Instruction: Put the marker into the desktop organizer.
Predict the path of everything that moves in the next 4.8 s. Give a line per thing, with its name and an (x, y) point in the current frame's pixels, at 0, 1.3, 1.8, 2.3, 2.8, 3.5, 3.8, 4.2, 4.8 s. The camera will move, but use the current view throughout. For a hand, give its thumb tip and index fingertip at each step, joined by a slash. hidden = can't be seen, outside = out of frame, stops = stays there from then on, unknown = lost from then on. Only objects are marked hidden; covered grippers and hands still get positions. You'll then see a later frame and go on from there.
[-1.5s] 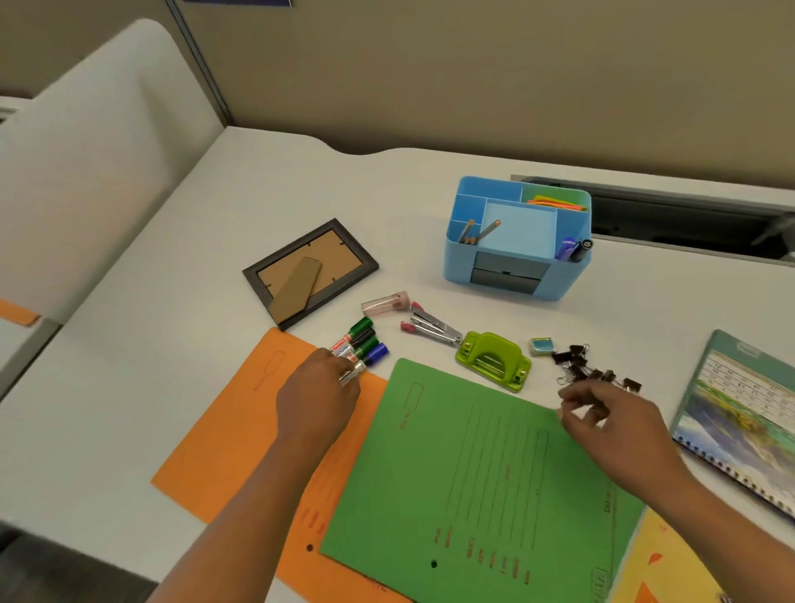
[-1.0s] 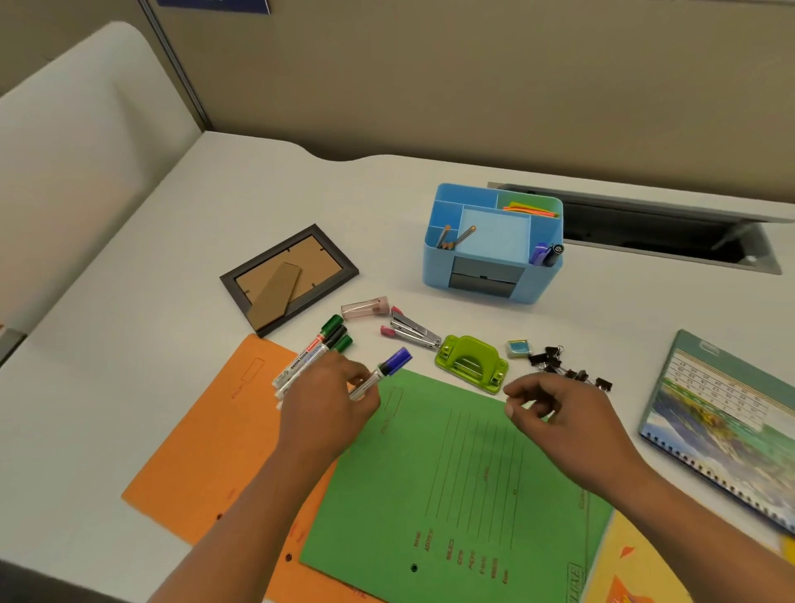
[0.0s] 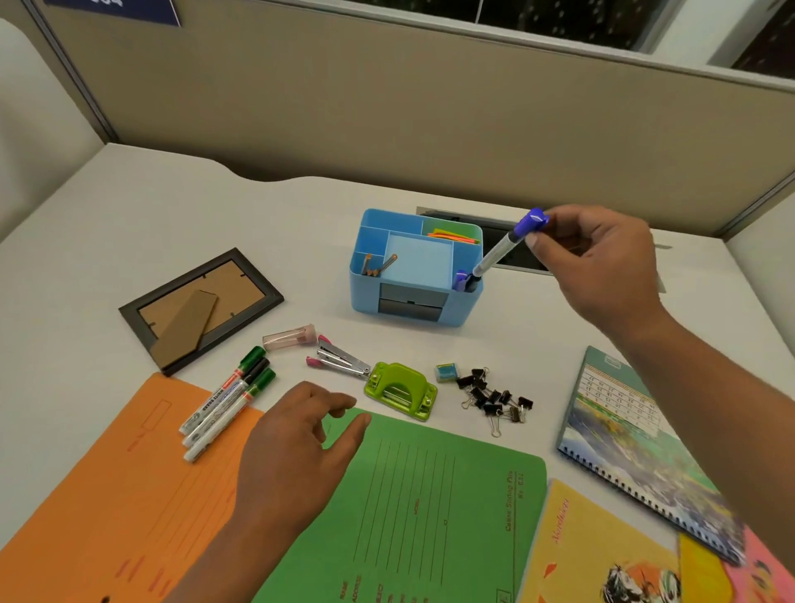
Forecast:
blue-capped marker: (507, 245) (472, 276) stops
green-capped marker: (230, 415) (230, 415) (217, 411) (272, 428) (403, 407) (500, 244) (486, 263) (485, 277) (484, 280)
left hand: (369, 419)/(361, 399) (282, 415)/(273, 401) (236, 417)/(226, 405) (275, 430)/(270, 429) (399, 424)/(385, 402) (375, 486)/(356, 455) (375, 487)/(356, 455) (376, 485)/(357, 455) (305, 435)/(296, 416)
right hand: (531, 233)/(530, 216) (492, 299)/(493, 290) (473, 422)/(471, 412) (441, 422)/(439, 412) (419, 390)/(420, 373) (510, 241)/(512, 221) (486, 269)/(485, 250) (482, 291)/(483, 259) (478, 392)/(476, 379)

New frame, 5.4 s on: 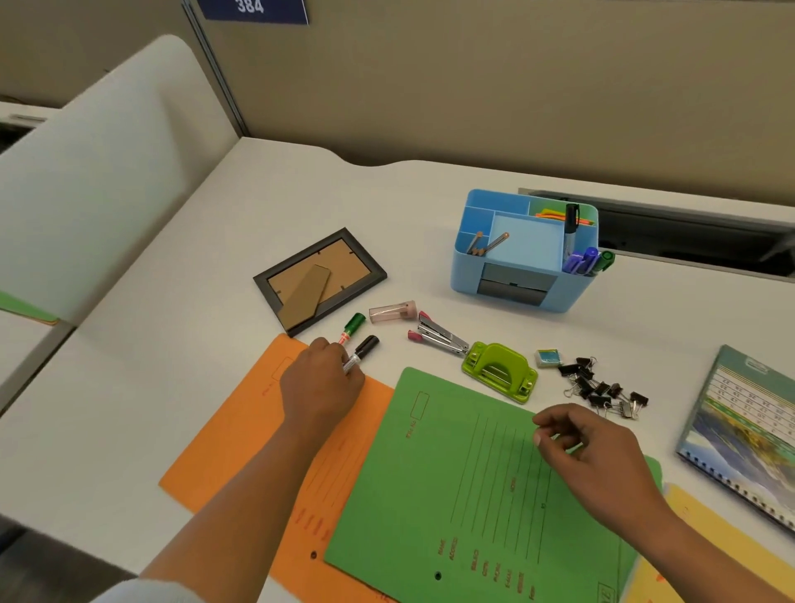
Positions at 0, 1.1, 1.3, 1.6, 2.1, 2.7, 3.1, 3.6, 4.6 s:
black-capped marker: (355, 357) (654, 208) (654, 190) (612, 229) (576, 243) stops
green-capped marker: (347, 334) (347, 334) (347, 334) (347, 334) (347, 334) (347, 334) (346, 342) (489, 376) (628, 208)
left hand: (353, 360)/(344, 363) (477, 371)/(463, 350) (471, 381)/(459, 360) (463, 382)/(451, 361) (443, 384)/(433, 360) (340, 348)/(329, 329) (333, 354)/(330, 346) (472, 394)/(466, 377) (444, 393)/(419, 370)
right hand: (537, 439)/(534, 426) (686, 203)/(688, 173) (681, 183)/(675, 162) (633, 224)/(624, 210) (640, 251)/(602, 217) (591, 371)/(588, 357) (541, 424)/(534, 410) (520, 372)/(523, 337) (639, 194)/(639, 181)

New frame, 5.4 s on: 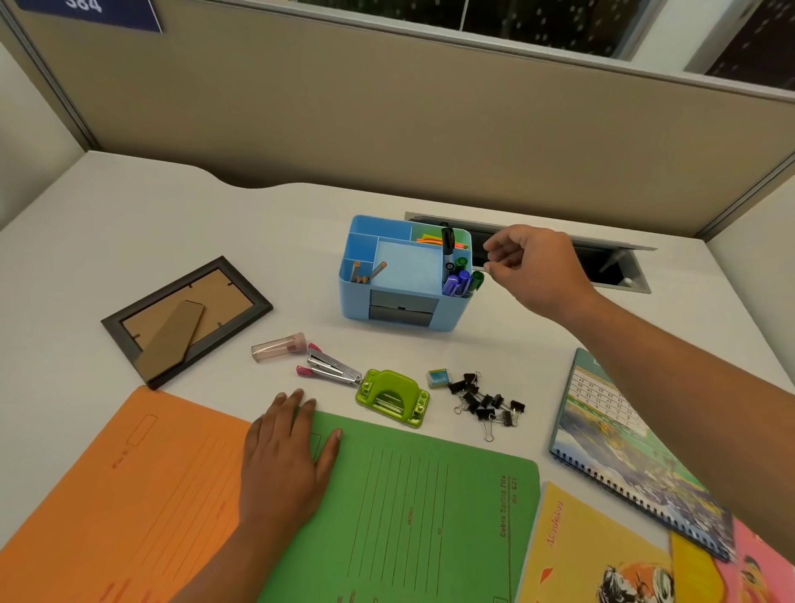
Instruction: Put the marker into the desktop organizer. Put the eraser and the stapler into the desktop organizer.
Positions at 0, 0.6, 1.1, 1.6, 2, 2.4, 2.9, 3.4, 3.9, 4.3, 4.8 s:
small clear pink tube: (278, 347) (278, 347) (278, 347) (278, 347) (278, 347) (296, 343) (310, 215) (354, 231) (364, 252) stops
left hand: (334, 431)/(311, 406) (333, 430)/(310, 403) (333, 433)/(307, 403) (336, 433)/(310, 401) (303, 387)/(303, 368) (286, 349)/(298, 335) (317, 217)/(313, 182) (359, 240)/(358, 218) (368, 248)/(353, 231) (311, 292)/(302, 286) (287, 405)/(284, 388)
right hand: (489, 263)/(486, 249) (478, 443)/(482, 415) (490, 516)/(491, 487) (491, 514)/(492, 489) (490, 516)/(491, 490) (490, 510)/(494, 494) (485, 499)/(492, 491) (485, 498)/(490, 489) (488, 505)/(492, 493) (486, 504)/(489, 490) (447, 381)/(439, 362)

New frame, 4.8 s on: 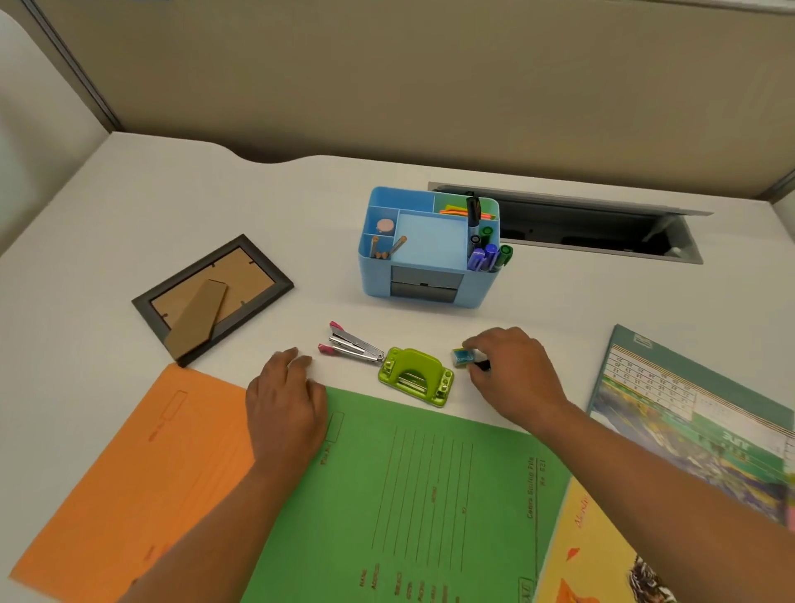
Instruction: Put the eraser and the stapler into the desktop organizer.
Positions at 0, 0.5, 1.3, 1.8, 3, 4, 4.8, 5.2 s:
small blue-green eraser: (463, 357) (450, 311) (378, 215) (380, 225) hidden hidden hidden hidden
pink and silver stapler: (352, 346) (352, 346) (352, 346) (352, 346) (352, 346) (333, 334) (397, 151) (406, 159)
right hand: (472, 360)/(464, 340) (452, 323)/(450, 307) (389, 210)/(378, 196) (384, 224)/(374, 205) (390, 353)/(388, 342) (323, 345)/(323, 314) (425, 161)/(386, 129) (435, 151)/(396, 143)

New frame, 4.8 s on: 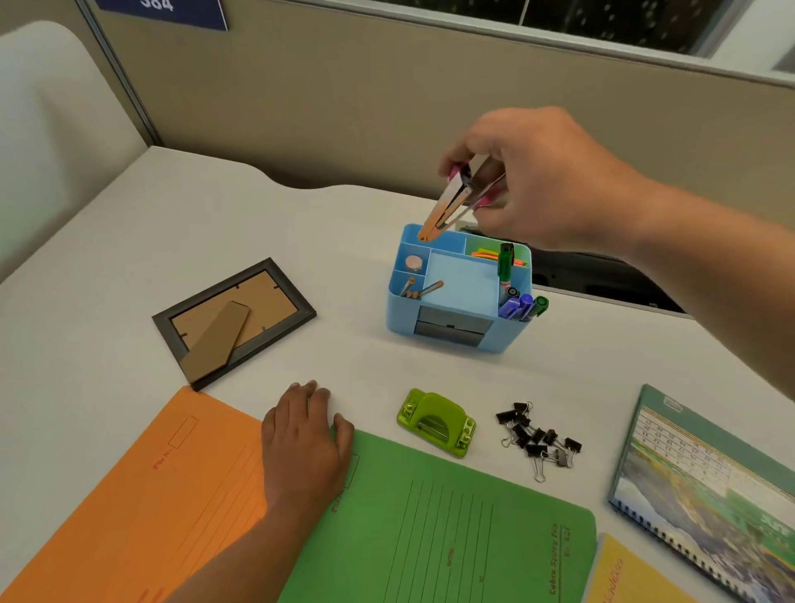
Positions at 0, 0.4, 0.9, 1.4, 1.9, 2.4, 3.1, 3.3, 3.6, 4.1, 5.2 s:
pink and silver stapler: (455, 204) (451, 205) (434, 226) (435, 240) (418, 240) stops
lime green hole punch: (436, 421) (436, 421) (436, 421) (436, 421) (436, 421) (436, 421) (433, 422) (436, 419) (474, 334) (460, 242) (463, 267)
right hand: (478, 214)/(443, 180) (478, 198)/(439, 187) (453, 216)/(423, 210) (451, 240)/(423, 236) (460, 216)/(426, 207) (459, 340)/(454, 335) (437, 424)/(447, 406) (439, 426)/(450, 405) (476, 338)/(491, 313) (460, 239)/(475, 224) (458, 267)/(473, 248)

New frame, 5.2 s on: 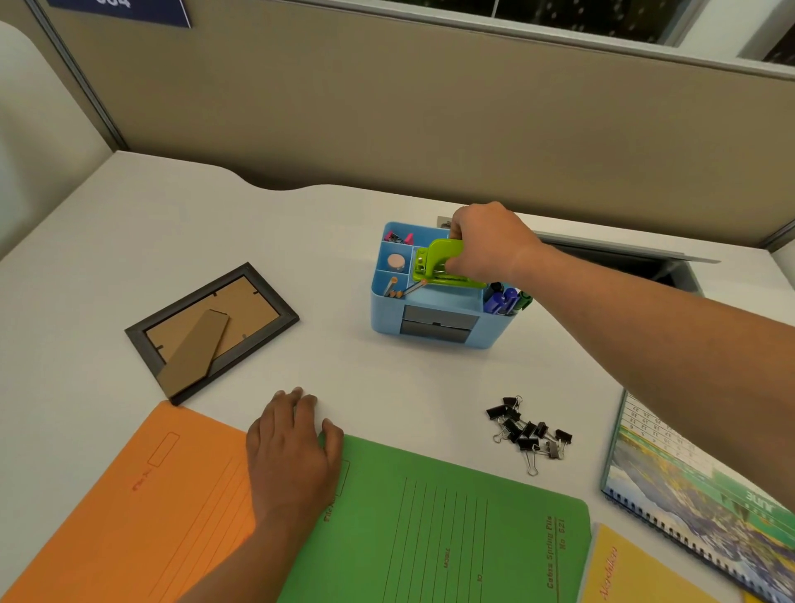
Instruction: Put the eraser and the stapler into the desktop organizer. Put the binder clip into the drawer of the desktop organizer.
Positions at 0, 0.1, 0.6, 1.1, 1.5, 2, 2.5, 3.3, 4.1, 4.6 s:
left hand: (325, 424)/(310, 408) (325, 424)/(310, 408) (325, 424)/(311, 408) (324, 424)/(311, 407) (325, 425)/(311, 407) (326, 421)/(313, 407) (334, 425)/(312, 408) (455, 307)/(455, 323) (447, 307)/(453, 321) (449, 315)/(450, 335)
right hand: (441, 264)/(456, 244) (442, 268)/(457, 248) (439, 266)/(453, 247) (440, 265)/(451, 247) (437, 248)/(447, 227) (564, 345)/(545, 338) (571, 497)/(586, 528) (566, 510)/(582, 539) stops

